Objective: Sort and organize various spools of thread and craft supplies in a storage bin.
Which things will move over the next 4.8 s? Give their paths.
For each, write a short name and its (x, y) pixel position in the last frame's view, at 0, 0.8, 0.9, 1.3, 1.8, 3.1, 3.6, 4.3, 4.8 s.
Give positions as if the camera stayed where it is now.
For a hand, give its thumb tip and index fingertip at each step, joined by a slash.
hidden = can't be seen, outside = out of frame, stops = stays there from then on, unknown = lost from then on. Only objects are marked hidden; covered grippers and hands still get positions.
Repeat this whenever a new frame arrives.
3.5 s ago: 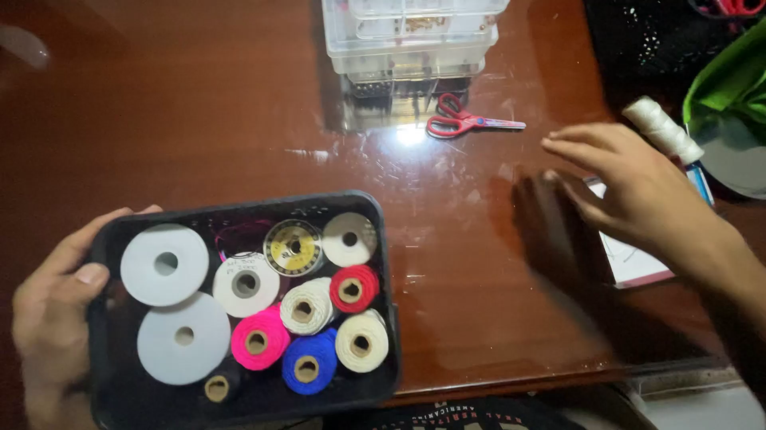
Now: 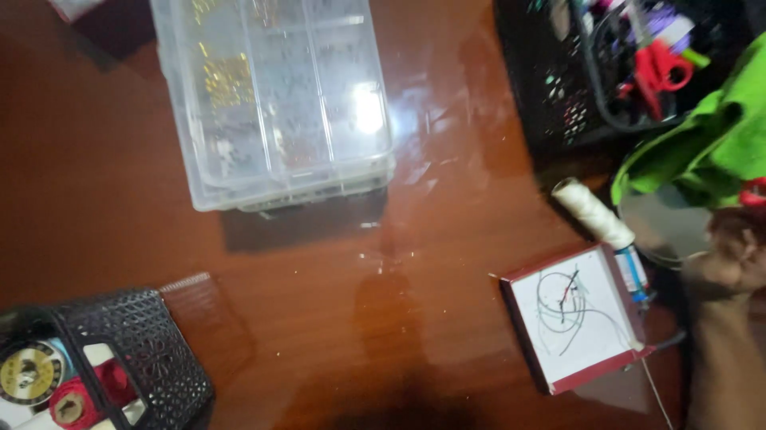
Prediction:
red scissors with patterned blade and blue pivot: hidden outside outside (309, 324) (289, 329) (309, 428) outside (310, 405) (333, 413)
red scissors with plain steel blades: (646, 57) (646, 57) (646, 57) (646, 57) (664, 36) outside outside outside outside

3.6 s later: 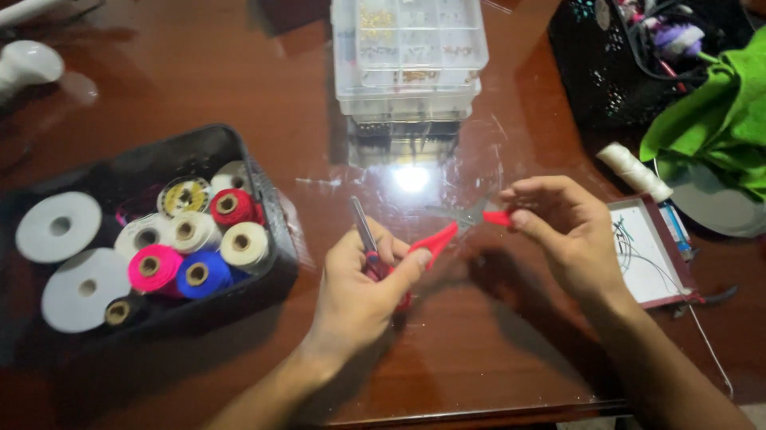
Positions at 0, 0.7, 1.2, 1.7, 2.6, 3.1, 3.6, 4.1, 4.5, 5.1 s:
red scissors with patterned blade and blue pivot: (372, 257) (423, 254) (448, 250) (432, 261) (441, 275) (442, 272) (439, 270) (441, 267) (440, 267) (446, 264)
red scissors with plain steel blades: (469, 217) (480, 252) (492, 235) (472, 240) (463, 257) (454, 250) (469, 252) (454, 253) (462, 247) (456, 257)
left hand: (421, 256)/(390, 261) (433, 276)/(434, 228) (431, 268)/(437, 250) (444, 272)/(441, 285) (450, 291)/(445, 281) (450, 290)/(443, 267) (447, 289)/(440, 254) (446, 288)/(440, 268) (444, 285)/(437, 251) (434, 286)/(434, 244)
right hand: (513, 225)/(518, 193) (457, 289)/(477, 266) (487, 261)/(502, 252) (490, 254)/(475, 223) (491, 278)/(474, 243) (493, 275)/(480, 236) (496, 281)/(484, 244) (490, 273)/(479, 236) (501, 269)/(490, 243) (512, 257)/(490, 232)

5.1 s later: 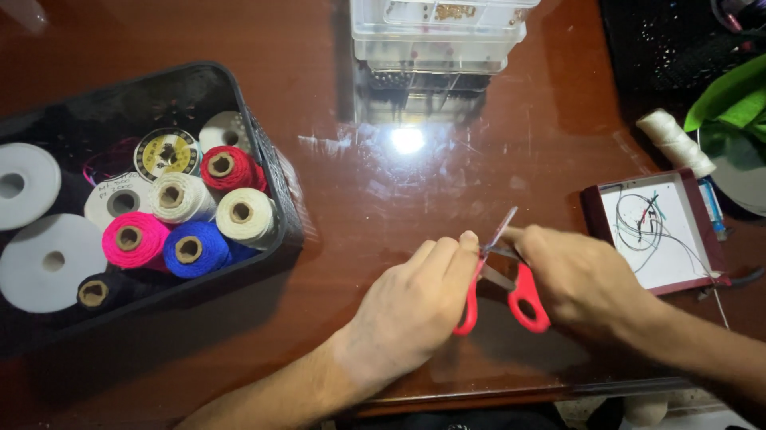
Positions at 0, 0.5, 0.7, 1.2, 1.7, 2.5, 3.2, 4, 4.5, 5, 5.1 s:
red scissors with patterned blade and blue pivot: (481, 258) (477, 262) (479, 265) (480, 272) (476, 276) (491, 330) (480, 349) (485, 368) (488, 364) (491, 372) (498, 383)
red scissors with plain steel blades: (519, 263) (540, 258) (552, 234) (540, 232) (528, 241) (607, 224) (518, 287) (524, 296) (518, 310) (530, 318) (540, 326)
left hand: (465, 281)/(468, 235) (457, 273)/(465, 222) (459, 276)/(468, 226) (471, 287)/(479, 239) (489, 296)/(491, 277) (496, 352)/(504, 364) (479, 359)/(484, 400) (483, 387)/(490, 420) (483, 387)/(495, 418) (490, 400)/(496, 420) (488, 407)/(491, 426)
right hand: (541, 248)/(519, 220) (537, 255)/(518, 228) (536, 253)/(525, 228) (533, 244)/(512, 229) (525, 264)/(518, 232) (578, 227)/(557, 212) (495, 301)/(469, 278) (491, 294)/(477, 284) (501, 302)/(481, 263) (499, 311)/(482, 279) (501, 305)/(486, 276)

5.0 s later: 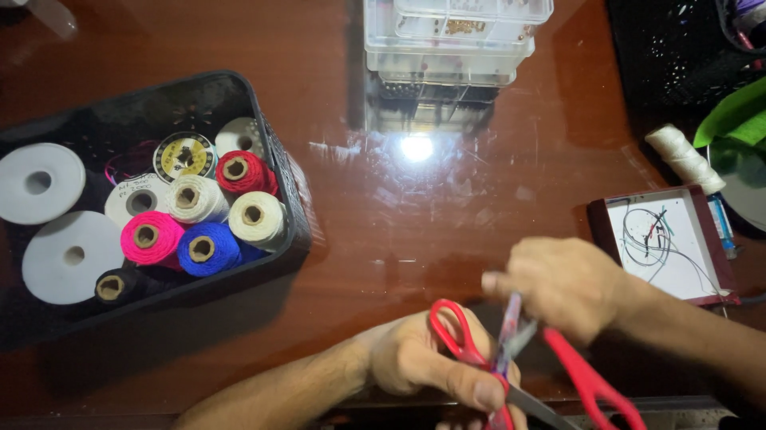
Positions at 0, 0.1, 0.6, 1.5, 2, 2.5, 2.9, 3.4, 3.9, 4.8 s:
red scissors with patterned blade and blue pivot: (498, 376) (504, 387) (483, 292) (486, 281) (489, 283) (493, 284) (492, 283) (479, 267) (496, 289) (499, 292)
red scissors with plain steel blades: (539, 324) (549, 332) (600, 201) (563, 229) (546, 274) (555, 218) (568, 220) (549, 275) (562, 276) (591, 246)
left hand: (497, 404)/(502, 425) (494, 411)/outside (496, 316)/(505, 321) (492, 289)/(473, 268) (492, 291)/(476, 275) (493, 294)/(479, 278) (494, 296)/(483, 281) (487, 281)/(507, 291) (486, 302)/(495, 262) (490, 299)/(490, 260)
right hand: (508, 315)/(491, 282) (509, 309)/(495, 280) (610, 214)/(577, 222) (557, 267)/(585, 198) (558, 283)/(576, 213) (549, 256)/(565, 193) (562, 246)/(585, 187) (535, 282)/(566, 260) (560, 283)/(579, 262) (578, 257)/(597, 245)

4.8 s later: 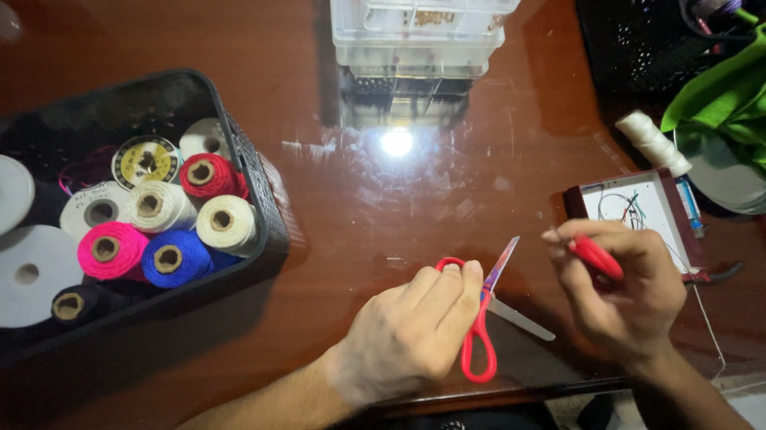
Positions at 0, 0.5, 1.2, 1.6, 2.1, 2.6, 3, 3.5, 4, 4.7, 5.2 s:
red scissors with patterned blade and blue pivot: (485, 296) (493, 303) (490, 303) (493, 305) (482, 292) (487, 303) (464, 263) (484, 307) (459, 272) (481, 306) (486, 308)
red scissors with plain steel blades: (572, 244) (528, 306) (573, 253) (519, 312) (587, 320) (509, 308) (564, 266) (521, 266) (508, 275) (510, 274) (509, 281)
left hand: (476, 303)/(476, 264) (470, 305)/(485, 269) (473, 308)/(482, 269) (472, 304)/(484, 267) (464, 292)/(475, 257) (466, 291)/(475, 271) (459, 288)/(466, 257) (468, 307)/(478, 274) (443, 281)/(450, 241) (458, 306)/(473, 265) (454, 304)/(469, 265)
right hand: (560, 255)/(578, 243) (543, 300)/(530, 299) (604, 261)/(566, 263) (534, 307)/(520, 321) (596, 321)/(589, 345) (528, 304)/(519, 331) (580, 266)/(558, 287) (535, 250)/(512, 281) (521, 264)/(504, 296) (529, 265)/(511, 296) (524, 265)/(503, 295)

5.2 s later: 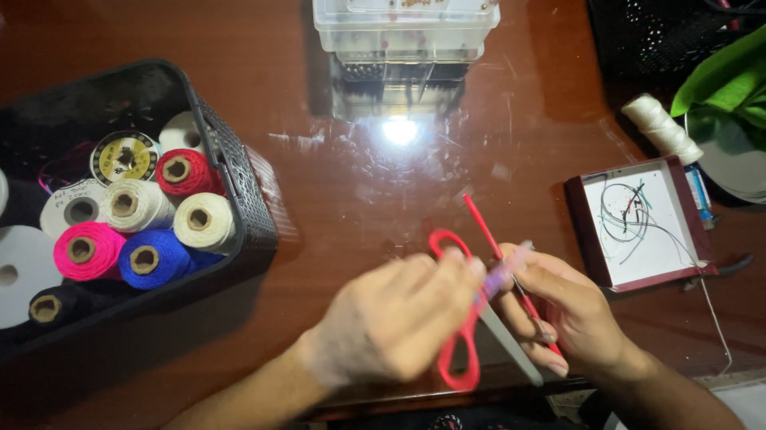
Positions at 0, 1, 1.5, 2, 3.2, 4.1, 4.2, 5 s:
red scissors with patterned blade and blue pivot: (480, 299) (467, 280) (469, 286) (445, 265) (470, 297) (500, 354) (481, 309) (486, 345)
red scissors with plain steel blades: (507, 270) (503, 269) (510, 270) (520, 248) (527, 252) (520, 255) (510, 263) (508, 267)
left hand: (448, 294)/(463, 255) (445, 271)/(452, 244) (452, 276)/(456, 248) (437, 269)/(444, 236) (472, 323)/(466, 321) (474, 379)/(487, 369) (466, 336)/(481, 327) (453, 359)/(469, 348)
right hand: (524, 254)/(502, 284) (514, 260)/(507, 288) (516, 259)/(516, 285) (534, 247)/(515, 270) (534, 261)/(515, 263) (533, 269)/(510, 271) (526, 273)/(505, 276) (522, 281)/(502, 283)

